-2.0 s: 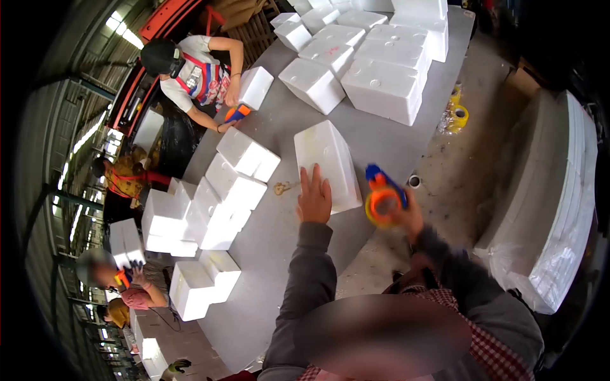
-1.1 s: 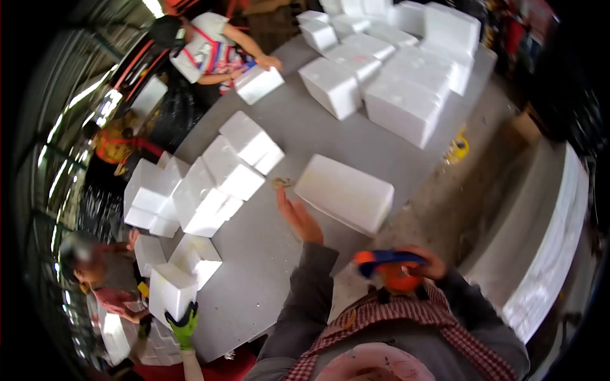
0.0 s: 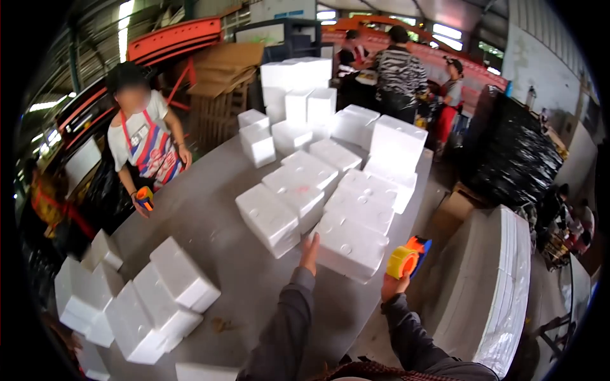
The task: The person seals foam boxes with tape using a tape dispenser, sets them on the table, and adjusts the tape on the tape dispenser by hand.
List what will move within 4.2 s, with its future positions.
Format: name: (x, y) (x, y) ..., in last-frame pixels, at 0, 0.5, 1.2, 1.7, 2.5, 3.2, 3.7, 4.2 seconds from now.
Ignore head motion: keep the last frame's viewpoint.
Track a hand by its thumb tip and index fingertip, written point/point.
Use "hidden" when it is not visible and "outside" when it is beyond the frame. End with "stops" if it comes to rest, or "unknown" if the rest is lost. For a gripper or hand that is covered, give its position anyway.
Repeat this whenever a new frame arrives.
blue and orange tape dispenser: (408, 258) (367, 315) (342, 337) (320, 336) (374, 300) (351, 367) outside (379, 357)
white foam box: (349, 247) (308, 322) (269, 351) (269, 351) (340, 292) (314, 316) (323, 333) (321, 325)
left hand: (317, 237)/(309, 235) (276, 324)/(267, 319) (312, 340)/(317, 334) (269, 318)/(269, 317) (320, 286)/(325, 266) (312, 324)/(300, 308) (343, 326)/(339, 309) (323, 347)/(330, 343)
right hand: (404, 270)/(400, 260) (369, 329)/(362, 319) (367, 348)/(360, 337) (340, 345)/(325, 328) (383, 311)/(385, 289) (354, 371)/(365, 356) outside/(382, 369) (390, 371)/(394, 358)

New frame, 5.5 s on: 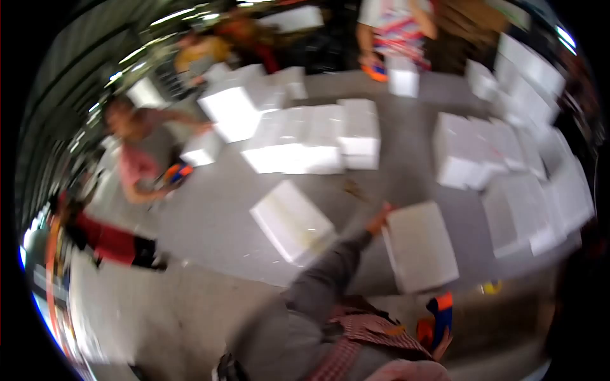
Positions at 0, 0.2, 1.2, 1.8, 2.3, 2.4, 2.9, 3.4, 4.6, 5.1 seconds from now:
blue and orange tape dispenser: (436, 322) (452, 292) (420, 309) (395, 304) (460, 272) (440, 262) (408, 254) (408, 243) (527, 263) (462, 262)
white foam box: (292, 222) (292, 222) (292, 222) (292, 222) (292, 222) (292, 222) (292, 222) (286, 213) (171, 232) (171, 232)
white foam box: (420, 247) (427, 244) (440, 249) (434, 264) (404, 252) (366, 247) (300, 262) (326, 225) (195, 237) (195, 237)
white foam box: (513, 215) (513, 215) (513, 215) (513, 215) (513, 215) (513, 215) (513, 215) (513, 215) (520, 215) (412, 245)
left hand: (382, 206)/(396, 207) (409, 208)/(403, 199) (439, 266)/(440, 247) (443, 247)/(448, 228) (377, 224)/(368, 217) (353, 215)/(333, 201) (325, 234)/(303, 215) (317, 240)/(316, 222) (501, 186)/(500, 189) (380, 227)/(375, 228)
right hand: (433, 337)/(449, 330) (452, 302)/(462, 293) (410, 323)/(426, 315) (398, 316)/(409, 295) (453, 291)/(447, 271) (436, 283)/(427, 262) (413, 271)/(396, 254) (414, 250)/(400, 241) (511, 261)/(516, 257) (457, 242)/(460, 230)

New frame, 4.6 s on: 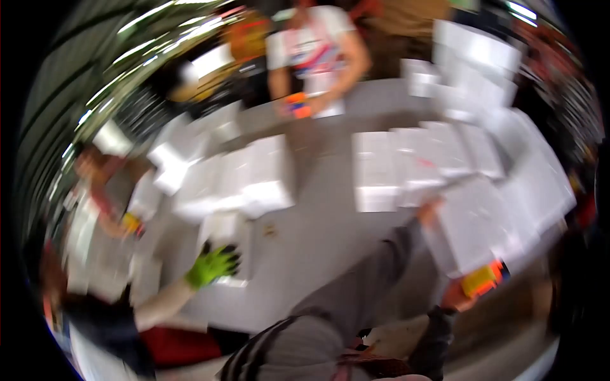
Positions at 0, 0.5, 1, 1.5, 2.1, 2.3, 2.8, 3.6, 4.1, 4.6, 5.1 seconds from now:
blue and orange tape dispenser: (484, 279) (387, 296) (365, 278) (326, 290) (293, 301) (296, 306) (297, 314) (357, 300) (326, 300) (322, 321) (265, 342)
white foam box: (467, 229) (322, 285) (279, 294) (252, 298) (252, 298) (252, 298) (252, 298) (311, 262) (273, 279) (267, 290) (266, 289)
left hand: (439, 200)/(441, 200) (287, 270)/(291, 268) (309, 282)/(297, 263) (279, 279)/(293, 279) (247, 285)/(251, 278) (202, 259)/(205, 261) (243, 281)/(240, 271) (308, 241)/(317, 229) (277, 298)/(273, 277) (283, 301)/(281, 282) (277, 297)/(280, 282)
right hand: (461, 280)/(469, 274) (376, 277)/(383, 261) (359, 292)/(378, 269) (349, 306)/(344, 288) (326, 323)/(304, 308) (329, 326)/(297, 311) (325, 333)/(299, 313) (349, 320)/(369, 302) (319, 317)/(338, 302) (316, 339)/(336, 325) (271, 359)/(278, 340)

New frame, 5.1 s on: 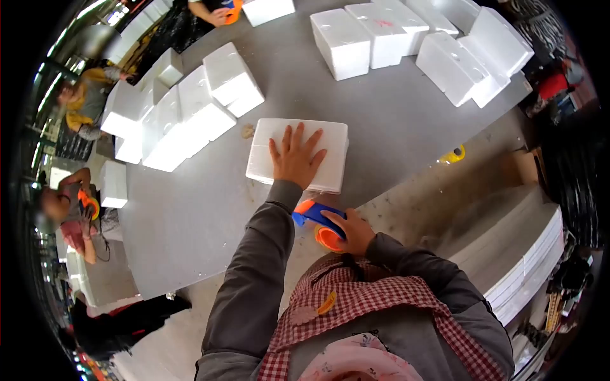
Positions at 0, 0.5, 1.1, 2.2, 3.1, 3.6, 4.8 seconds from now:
blue and orange tape dispenser: (322, 223) (409, 222) (405, 190) (402, 201) (430, 156) (425, 156) (363, 202)
white foam box: (297, 155) (299, 156) (299, 156) (311, 173) (346, 160) (357, 153) (339, 130)
left hand: (316, 151)/(313, 130) (330, 200)/(330, 198) (345, 207)/(335, 194) (349, 152)/(361, 144) (355, 91)/(358, 90) (377, 116)/(385, 110) (383, 129)/(380, 127)
right hand: (340, 241)/(335, 211) (427, 232)/(411, 208) (421, 207)/(416, 175) (408, 219)/(415, 191) (444, 171)/(440, 144) (437, 170)/(430, 144) (370, 225)/(381, 200)

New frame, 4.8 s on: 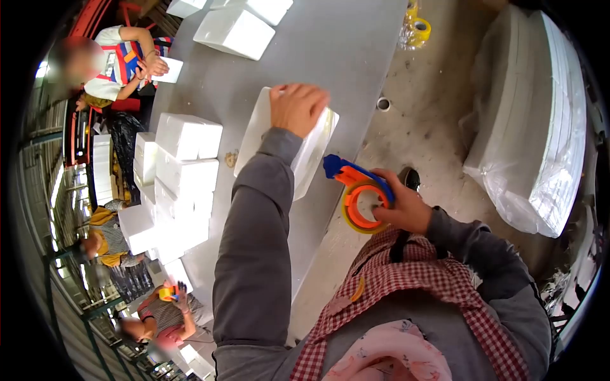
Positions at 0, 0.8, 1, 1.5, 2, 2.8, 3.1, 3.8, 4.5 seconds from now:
blue and orange tape dispenser: (360, 193) (340, 161) (346, 162) (315, 248) (293, 113) (261, 119) (261, 120) (259, 122) (258, 124)
white foam box: (286, 141) (280, 148) (279, 151) (276, 155) (291, 147) stops
left hand: (325, 101)/(321, 101) (277, 166)/(258, 148) (297, 153)/(287, 132) (265, 165)/(243, 149) (313, 186)/(299, 181) outside (162, 380)/(128, 367) (150, 375)/(120, 358) outside/(130, 378)
right hand: (382, 213)/(378, 175) (347, 175)/(352, 143) (359, 185)/(360, 149) (330, 244)/(305, 238) (315, 119)/(301, 109) (277, 127)/(263, 100) (272, 128)/(261, 100) stops

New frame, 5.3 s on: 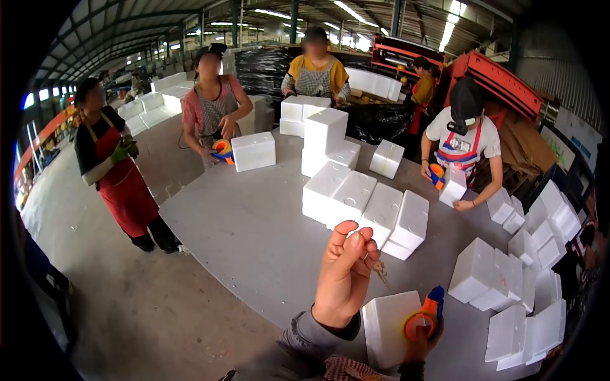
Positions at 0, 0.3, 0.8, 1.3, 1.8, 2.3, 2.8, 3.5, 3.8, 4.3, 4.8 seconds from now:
blue and orange tape dispenser: (425, 317) (425, 318) (439, 352) (420, 342) (423, 339) outside (404, 373) outside (363, 380) (431, 369) (432, 349)
white foam box: (392, 329) (392, 329) (392, 329) (392, 329) (392, 329) (382, 328) (422, 316) (399, 328) (398, 328) (392, 322) (390, 314)
left hand: (354, 239)/(354, 226) (340, 248)/(342, 233) (386, 314)/(391, 334) (409, 312)/(411, 316) (382, 291)/(381, 289) (379, 297)/(380, 287) (431, 303)/(435, 286) (416, 352)/(425, 337) (419, 350)/(431, 337) (373, 294)/(378, 290) (392, 291)/(382, 280)
right hand: (421, 329)/(440, 316) (421, 325)/(440, 315) (437, 366)/(452, 355) (422, 366)/(441, 349) (423, 360)/(431, 340) outside (407, 375)/(421, 371) outside outside (420, 379)/(422, 364) (426, 362)/(424, 349)

